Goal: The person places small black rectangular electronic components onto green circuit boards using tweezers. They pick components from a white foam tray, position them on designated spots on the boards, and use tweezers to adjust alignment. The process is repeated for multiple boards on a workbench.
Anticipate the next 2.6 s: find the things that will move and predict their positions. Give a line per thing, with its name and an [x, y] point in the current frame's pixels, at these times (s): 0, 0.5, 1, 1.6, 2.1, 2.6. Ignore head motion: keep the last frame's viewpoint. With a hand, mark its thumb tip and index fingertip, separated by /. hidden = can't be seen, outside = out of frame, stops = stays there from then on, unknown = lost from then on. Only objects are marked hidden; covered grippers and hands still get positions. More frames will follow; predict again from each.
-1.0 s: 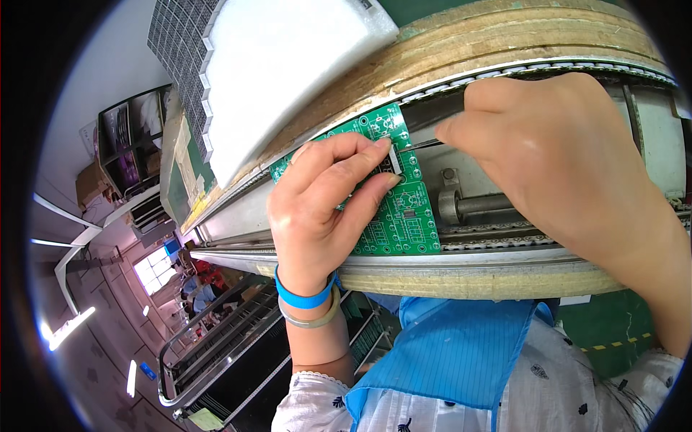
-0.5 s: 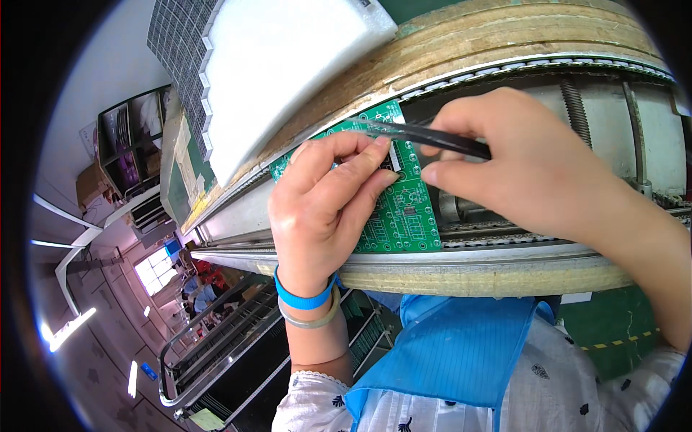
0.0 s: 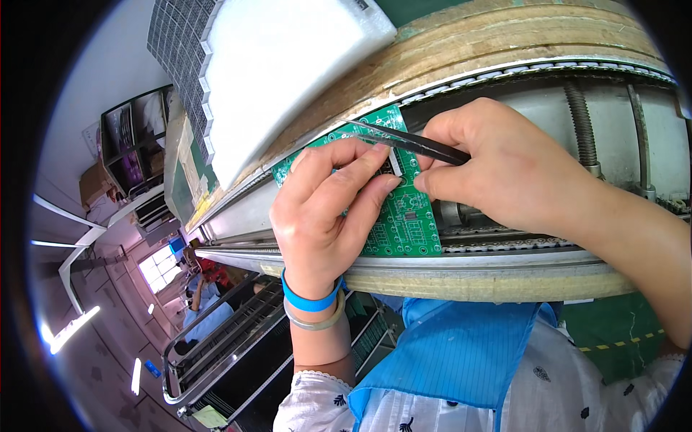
black metal tweezers: [413, 143] [413, 145] [434, 137] [426, 145] [433, 140] [434, 146]
right hand: [423, 183]/[442, 179] [424, 180]/[442, 171] [475, 137]/[462, 117] [464, 155]/[443, 135] [473, 152]/[452, 136] [485, 147]/[477, 139]

